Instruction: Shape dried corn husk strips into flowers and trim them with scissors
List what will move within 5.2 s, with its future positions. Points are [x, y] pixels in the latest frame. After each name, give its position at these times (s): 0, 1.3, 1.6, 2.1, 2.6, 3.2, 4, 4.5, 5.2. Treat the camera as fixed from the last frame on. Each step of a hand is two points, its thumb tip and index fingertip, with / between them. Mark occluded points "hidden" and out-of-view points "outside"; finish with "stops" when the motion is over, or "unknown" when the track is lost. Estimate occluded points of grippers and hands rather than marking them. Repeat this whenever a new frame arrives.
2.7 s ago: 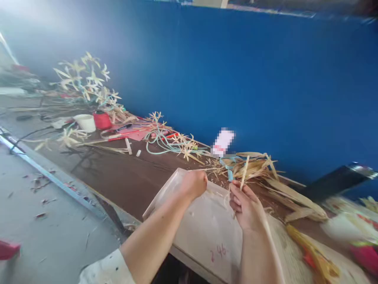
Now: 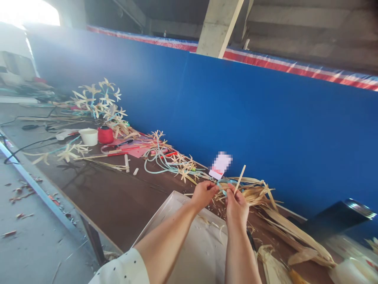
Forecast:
corn husk strip flower piece: [239, 182] [235, 183] [226, 180] [215, 186] [216, 184] [215, 183] [219, 185] [215, 184] [215, 186]
right hand: [228, 189]/[229, 184] [223, 189]/[224, 187] [226, 187]/[222, 185] [217, 190]/[215, 185] [218, 190]/[217, 186] [218, 189]/[215, 184] [221, 189]/[221, 182] [219, 190]/[216, 184] [216, 190]/[215, 185]

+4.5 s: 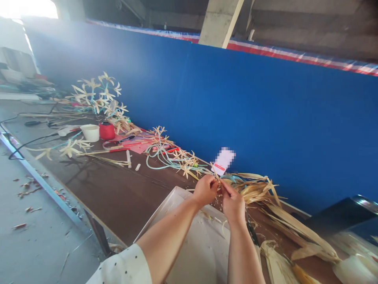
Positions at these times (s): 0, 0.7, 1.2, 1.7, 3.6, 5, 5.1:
corn husk strip flower piece: [218, 180] [218, 181] [231, 182] [218, 184] [219, 187] [216, 181] [217, 183]
right hand: [223, 186]/[219, 179] [220, 186]/[218, 181] [232, 185]/[234, 179] unknown

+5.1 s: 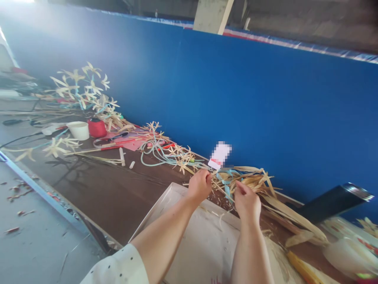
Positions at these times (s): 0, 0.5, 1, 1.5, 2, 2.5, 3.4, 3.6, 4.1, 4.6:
corn husk strip flower piece: [214, 177] [219, 181] [219, 180] [221, 178] [219, 180] [219, 177] [217, 181] [221, 183] [224, 179] [223, 183]
left hand: [209, 176]/[210, 179] [218, 180]/[216, 186] [214, 176]/[215, 183] [218, 179]/[219, 177] [217, 181]/[217, 184] [213, 173]/[212, 175] [212, 178]/[215, 183] [219, 182]/[220, 184] [217, 181]/[221, 171] [219, 184]/[219, 187]
right hand: [236, 188]/[234, 181] [223, 179]/[223, 178] [224, 179]/[224, 176] [226, 178]/[225, 176] [224, 179]/[223, 176] [230, 177]/[229, 178] [246, 184]/[246, 183] [251, 185]/[250, 184] [233, 184]/[232, 181] [227, 184]/[227, 180]

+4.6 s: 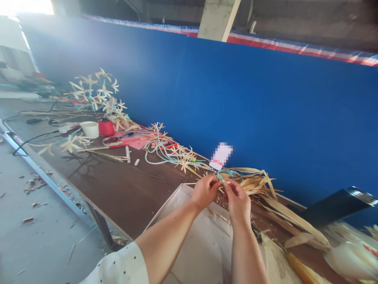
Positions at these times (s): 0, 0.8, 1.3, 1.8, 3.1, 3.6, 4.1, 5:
corn husk strip flower piece: [222, 181] [232, 201] [226, 196] [222, 191] [220, 178] [225, 180] [226, 180] [229, 184]
left hand: [218, 183]/[218, 185] [230, 201]/[231, 203] [221, 193]/[220, 198] [216, 185]/[217, 188] [222, 179]/[220, 180] [224, 179]/[220, 179] [225, 183]/[224, 181] [230, 188]/[229, 188]

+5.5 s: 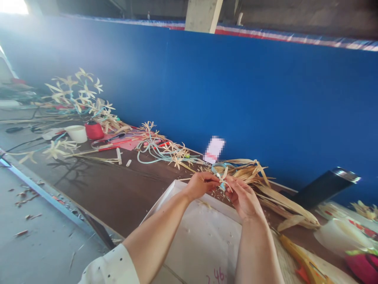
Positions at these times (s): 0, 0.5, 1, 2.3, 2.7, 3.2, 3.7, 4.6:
corn husk strip flower piece: [223, 179] [224, 182] [224, 183] [224, 187] [224, 188] [223, 189] [222, 187] [225, 189]
left hand: [223, 183]/[222, 184] [222, 188]/[223, 187] [222, 188]/[223, 187] [222, 190]/[222, 190] [223, 191]/[223, 191] [223, 191]/[222, 192] [221, 189]/[221, 191] [223, 190]/[224, 192]
right hand: [230, 180]/[225, 177] [227, 181]/[225, 182] [227, 184]/[224, 183] [226, 185]/[228, 191] [226, 185]/[226, 189] stops

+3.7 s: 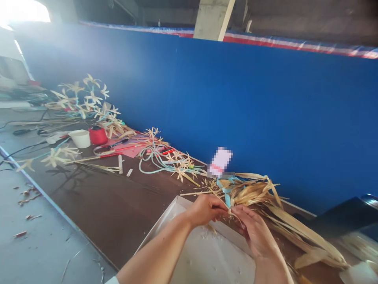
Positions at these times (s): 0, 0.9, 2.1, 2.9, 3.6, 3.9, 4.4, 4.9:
corn husk strip flower piece: [230, 211] [233, 213] [232, 216] [232, 216] [232, 208] [229, 200] stops
left hand: [229, 214]/[229, 215] [231, 215]/[232, 217] [230, 219]/[232, 221] [229, 219]/[230, 222] [230, 210]/[230, 214] [229, 201]/[226, 204] stops
right hand: [233, 208]/[231, 213] [237, 211]/[233, 213] [235, 213]/[234, 220] [234, 212]/[233, 221] [247, 204]/[243, 201] [242, 204]/[244, 197] [238, 203]/[240, 197] [243, 199]/[241, 194]

